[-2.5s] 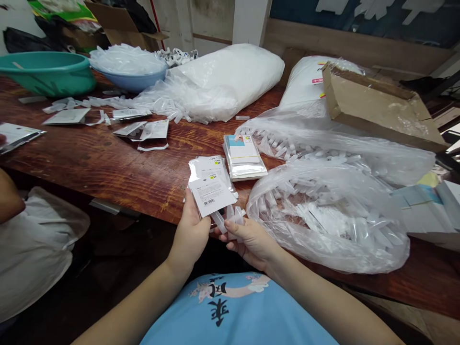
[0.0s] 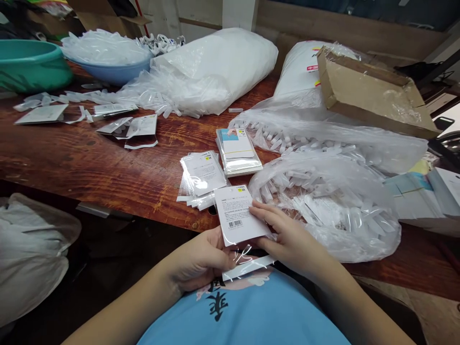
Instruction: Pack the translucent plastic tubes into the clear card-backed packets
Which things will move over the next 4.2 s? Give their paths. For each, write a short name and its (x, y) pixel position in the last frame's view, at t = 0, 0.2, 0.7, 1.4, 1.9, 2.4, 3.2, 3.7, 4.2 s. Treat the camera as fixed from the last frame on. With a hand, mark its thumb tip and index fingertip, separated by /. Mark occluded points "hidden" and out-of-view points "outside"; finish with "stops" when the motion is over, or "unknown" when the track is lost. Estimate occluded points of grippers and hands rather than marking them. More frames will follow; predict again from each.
clear card-backed packet: (239, 222) (235, 224) (175, 193) (100, 110) stops
bunch of translucent plastic tubes: hidden hidden hidden hidden (287, 194) (310, 183) (264, 216) (245, 220) (234, 223)
left hand: (240, 274)/(259, 226) (243, 270)/(257, 226) (181, 200)/(198, 180) (285, 132)/(281, 129) (283, 140)/(280, 135) (304, 131)/(297, 136) (265, 203)/(265, 194) unknown
right hand: (259, 240)/(247, 209) (261, 235)/(245, 213) (291, 200)/(284, 192) (280, 202)/(274, 191) (294, 202)/(285, 187) (311, 192)/(300, 188) (265, 216)/(254, 224) (241, 222)/(230, 227) (232, 228)/(215, 227)

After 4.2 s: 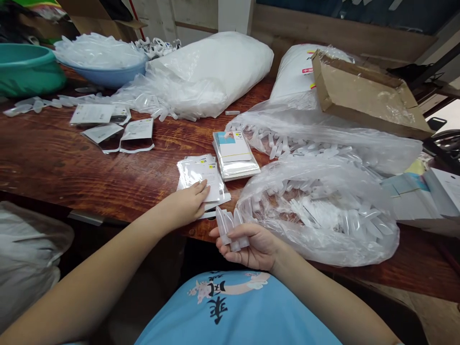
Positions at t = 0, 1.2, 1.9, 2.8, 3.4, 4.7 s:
clear card-backed packet: (203, 180) (191, 188) (199, 196) (208, 195) (213, 200) (217, 214)
bunch of translucent plastic tubes: (232, 229) (219, 209) (221, 220) (224, 215) (227, 227) hidden
left hand: (205, 203)/(211, 188) (205, 216)/(199, 192) (208, 229)/(211, 197) (209, 226)/(223, 195) (218, 235)/(227, 203) (222, 252)/(233, 212)
right hand: (230, 235)/(213, 234) (205, 216)/(213, 210) (232, 230)/(220, 207) unknown

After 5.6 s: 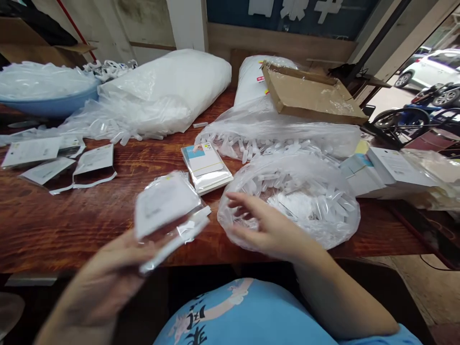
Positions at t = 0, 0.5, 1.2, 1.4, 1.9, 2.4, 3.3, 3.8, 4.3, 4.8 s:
clear card-backed packet: hidden (185, 185) (185, 185) (185, 185) (185, 185) (185, 185) (181, 206) (176, 213) (168, 220) (156, 228)
bunch of translucent plastic tubes: hidden hidden (285, 200) (291, 203) (304, 202) (279, 213) (213, 254) (196, 255) (185, 256) (178, 269)
right hand: (236, 217)/(230, 195) (295, 194)/(282, 186) (299, 207)/(289, 199) (304, 210)/(297, 195) (301, 206)/(294, 204) (284, 209)/(263, 201) (210, 256)/(192, 265) (190, 267)/(182, 271) (175, 268)/(172, 270) (171, 283)/(163, 292)

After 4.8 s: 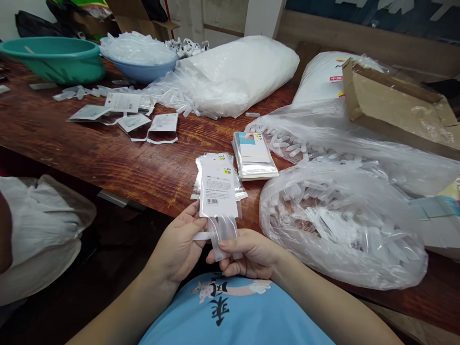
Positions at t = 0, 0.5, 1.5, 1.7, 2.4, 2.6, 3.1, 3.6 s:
clear card-backed packet: (218, 195) (221, 190) (230, 198) (239, 207) (248, 223) (245, 220) (237, 224) (226, 221)
bunch of translucent plastic tubes: (225, 236) (230, 238) (241, 232) (249, 246) (260, 257) (259, 251) hidden hidden
left hand: (213, 212)/(215, 197) (212, 214)/(219, 198) (240, 242)/(240, 210) (246, 258)/(252, 220) (262, 274)/(272, 238) (265, 275)/(274, 236) (261, 279)/(276, 240) (265, 267)/(276, 240)
right hand: (220, 245)/(209, 249) (229, 244)/(213, 249) (242, 222)/(244, 217) (248, 232)/(259, 208) (266, 283)/(273, 218) (256, 266)/(269, 214) (269, 240)/(261, 208) (257, 231)/(259, 195)

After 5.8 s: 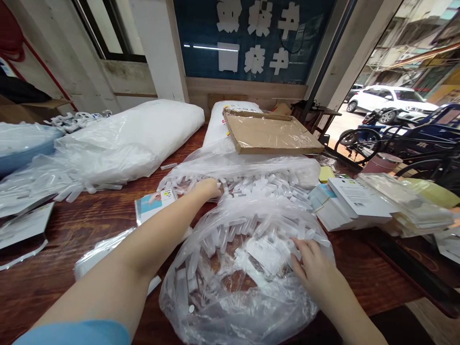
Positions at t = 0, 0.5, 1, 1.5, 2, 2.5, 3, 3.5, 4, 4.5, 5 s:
clear card-backed packet: hidden (112, 275) (112, 275) (112, 275) (112, 275) (116, 271) (86, 304) (78, 315) (48, 332) outside outside
bunch of translucent plastic tubes: hidden (181, 283) outside outside outside outside outside outside outside outside outside
left hand: (224, 186)/(220, 184) (197, 269)/(206, 251) (150, 336)/(171, 305) outside/(145, 330) outside (108, 312)/(127, 274) outside/(40, 318) outside/(34, 334) outside/(50, 334) outside outside
right hand: (296, 254)/(292, 239) (227, 288)/(233, 269) unknown

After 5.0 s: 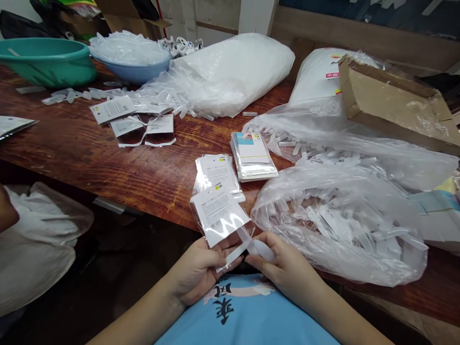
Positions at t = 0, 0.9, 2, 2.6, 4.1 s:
clear card-backed packet: (220, 218) (242, 235) (259, 240) (249, 240) (227, 240)
bunch of translucent plastic tubes: (252, 244) (259, 272) (274, 270) (251, 268) (234, 267)
left hand: (233, 262)/(242, 226) (261, 293)/(270, 265) (268, 284)/(270, 256) (251, 281)/(255, 259) (236, 280)/(234, 248)
right hand: (247, 257)/(250, 248) (264, 263)/(258, 255) (280, 283)/(284, 270) (295, 306)/(288, 295) (263, 272)/(262, 263)

